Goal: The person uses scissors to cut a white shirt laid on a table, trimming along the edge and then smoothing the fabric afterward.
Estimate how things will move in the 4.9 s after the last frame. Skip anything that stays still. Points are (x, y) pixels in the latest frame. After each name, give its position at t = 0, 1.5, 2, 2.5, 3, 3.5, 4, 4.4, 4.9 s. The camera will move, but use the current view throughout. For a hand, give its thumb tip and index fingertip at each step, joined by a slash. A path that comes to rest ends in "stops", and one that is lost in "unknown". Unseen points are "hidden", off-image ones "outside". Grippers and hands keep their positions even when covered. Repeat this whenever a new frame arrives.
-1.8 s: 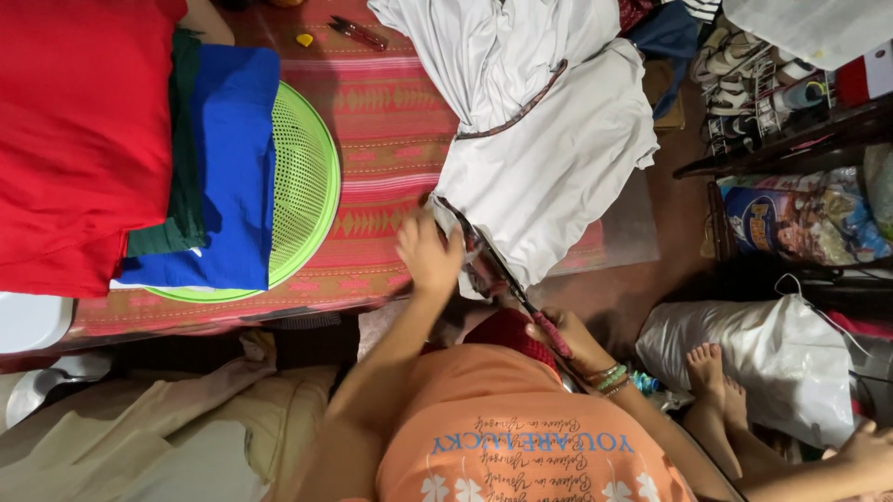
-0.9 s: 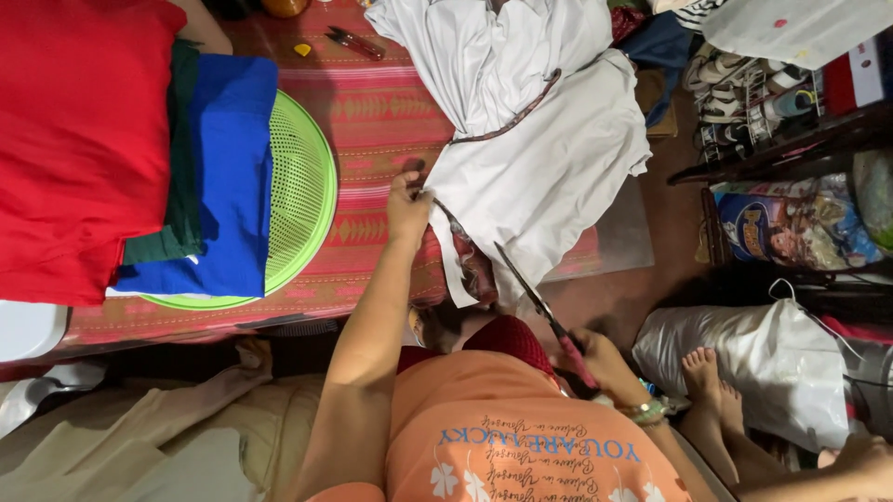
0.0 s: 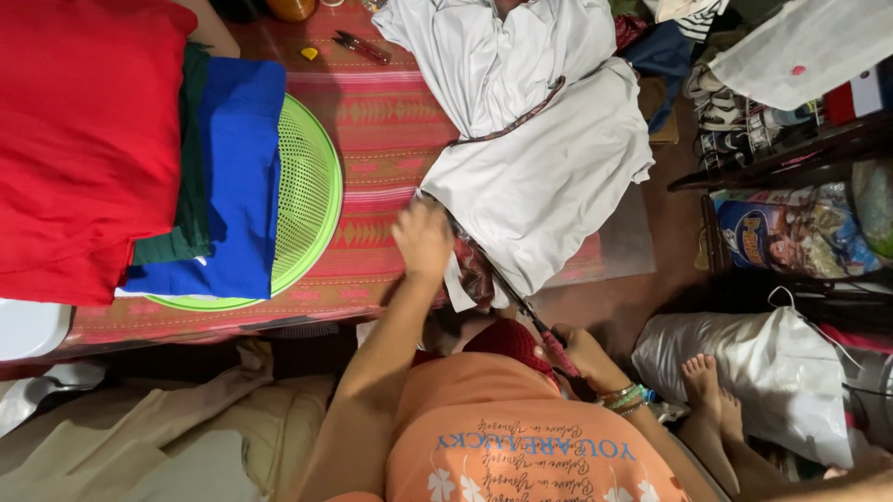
large scissors with red handles: (532, 315) (538, 301) (561, 317) (549, 329) (538, 315) (534, 314) (527, 307) (529, 302) (529, 310)
left hand: (444, 221)/(440, 210) (462, 242)/(447, 209) (468, 235)/(459, 214) (459, 230)/(429, 210) (447, 199)/(450, 206) (480, 230)/(435, 199) (475, 231)/(439, 210) stops
right hand: (536, 350)/(546, 350) (541, 321)/(551, 336) (568, 344)/(567, 347) (558, 351)/(560, 362) (534, 346)/(547, 346) (532, 347)/(547, 352) (521, 333)/(530, 337) (528, 327)/(540, 333) (532, 339)/(541, 344)

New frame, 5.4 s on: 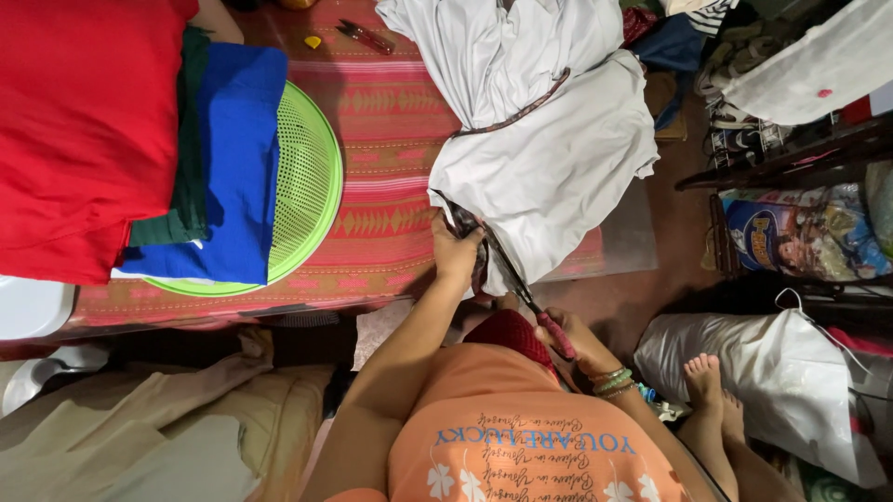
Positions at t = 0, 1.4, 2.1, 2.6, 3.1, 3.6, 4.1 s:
large scissors with red handles: (529, 298) (554, 316) (534, 313) (535, 311) (538, 310) (545, 301) (546, 298)
left hand: (486, 227)/(454, 208) (464, 220)/(449, 213) (483, 228)/(477, 225) (482, 231)/(478, 231) (495, 239)/(483, 230) stops
right hand: (527, 327)/(536, 329) (562, 348)/(563, 356) (541, 343)/(543, 350) (542, 343)/(546, 350) (541, 341)/(548, 346) (541, 328)/(556, 332) (544, 323)/(559, 329)

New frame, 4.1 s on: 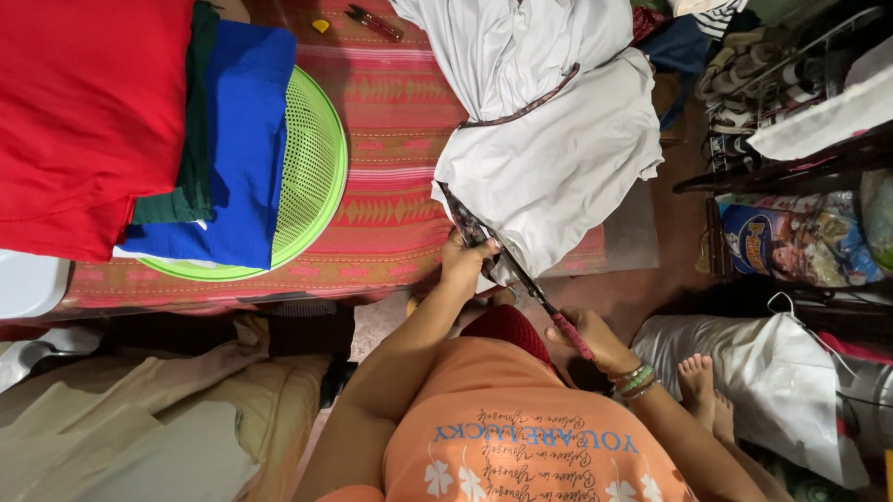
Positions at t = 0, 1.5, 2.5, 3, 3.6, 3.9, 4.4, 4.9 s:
large scissors with red handles: (544, 301) (518, 292) (512, 287) (510, 286) (506, 283) stops
white shirt with dark patterned trim: (543, 135) (508, 133) stops
left hand: (498, 238)/(486, 232) (452, 235)/(440, 225) (459, 246)/(430, 224) stops
right hand: (541, 326)/(556, 333) (529, 323)/(538, 324) (515, 306)/(520, 310) (514, 308)/(526, 318) (508, 309)/(527, 322) (513, 301)/(525, 315) (508, 307)/(516, 308) (505, 307)/(513, 310)

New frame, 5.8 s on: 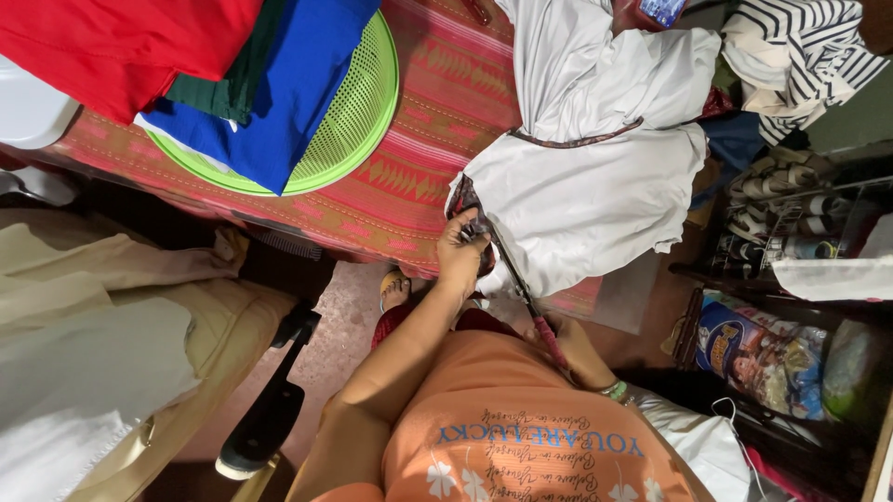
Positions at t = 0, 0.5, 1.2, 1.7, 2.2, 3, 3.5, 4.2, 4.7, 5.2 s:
large scissors with red handles: (529, 300) (527, 301) (530, 301) (538, 308) (553, 307) (526, 297) (524, 297) (517, 293) (516, 287) (513, 284)
right hand: (523, 323)/(529, 334) (529, 317)/(527, 334) (533, 319)/(532, 336) (535, 330)/(546, 347) (553, 339)/(559, 354) (524, 319)/(532, 342) (522, 311)/(527, 333) (513, 321)/(520, 334) (517, 301)/(519, 322) (513, 300)/(513, 322)

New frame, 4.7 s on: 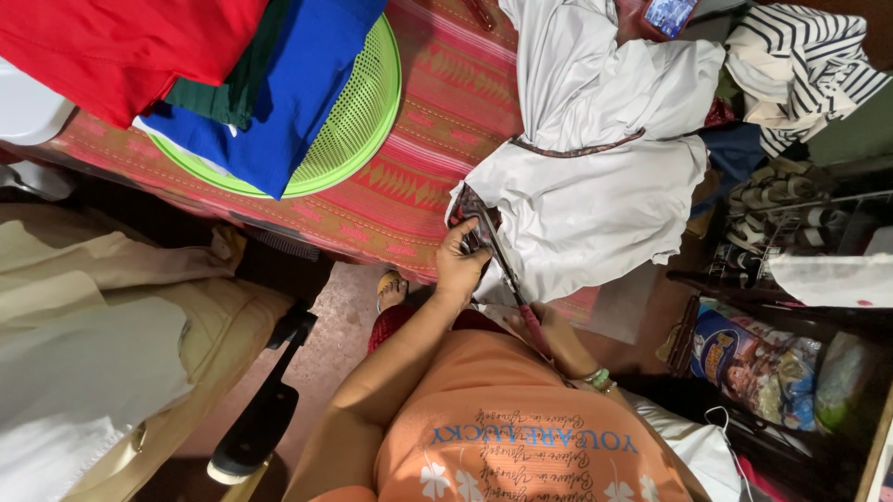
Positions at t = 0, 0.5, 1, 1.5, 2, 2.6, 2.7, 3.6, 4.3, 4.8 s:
left hand: (488, 247)/(473, 216) (489, 249)/(474, 216) (484, 218)/(474, 193) (486, 227)/(471, 194) (482, 234)/(467, 196) (482, 235)/(465, 196) (481, 233)/(464, 195) (477, 235)/(455, 194) (473, 237)/(455, 192) (465, 221)/(455, 193)
right hand: (517, 304)/(518, 325) (514, 304)/(512, 325) (516, 319)/(525, 335) (526, 313)/(522, 328) (529, 309)/(527, 328) (517, 320)/(534, 320) (516, 324)/(533, 322) (515, 321)/(527, 331) (511, 309)/(522, 323) (507, 305)/(513, 326)

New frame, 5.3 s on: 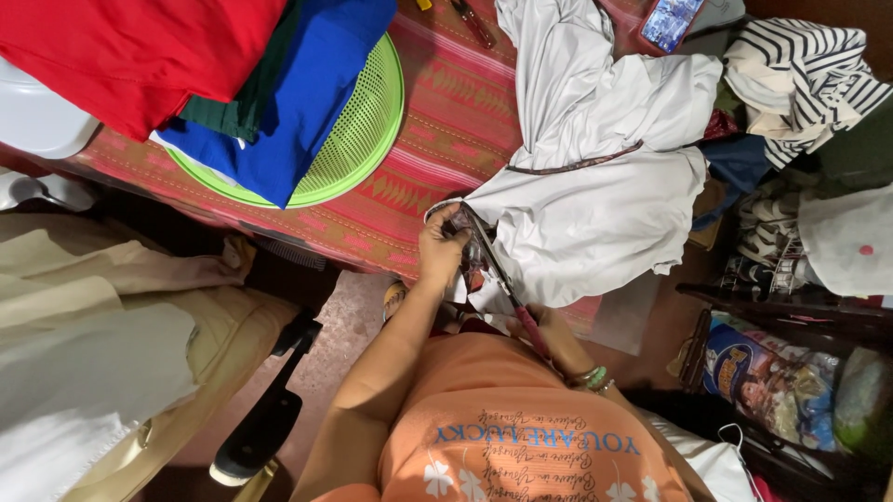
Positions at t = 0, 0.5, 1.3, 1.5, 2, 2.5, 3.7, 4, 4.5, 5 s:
large scissors with red handles: (509, 290) (508, 284) (513, 291) (517, 290) (519, 294) (514, 290) (505, 280) (505, 280) (504, 277) (499, 270)
left hand: (473, 232)/(460, 204) (477, 231)/(462, 204) (461, 204)/(435, 187) (478, 205)/(466, 194) (452, 197)/(444, 192) (461, 205)/(437, 181) (468, 220)/(456, 195) stops
right hand: (506, 306)/(512, 332) (496, 301)/(510, 319) (502, 308)/(516, 323) (507, 306)/(522, 322) (513, 320)/(525, 333) (509, 312)/(522, 321) (496, 303)/(509, 316) (498, 303)/(508, 320) (493, 296)/(504, 311) (479, 295)/(496, 303)

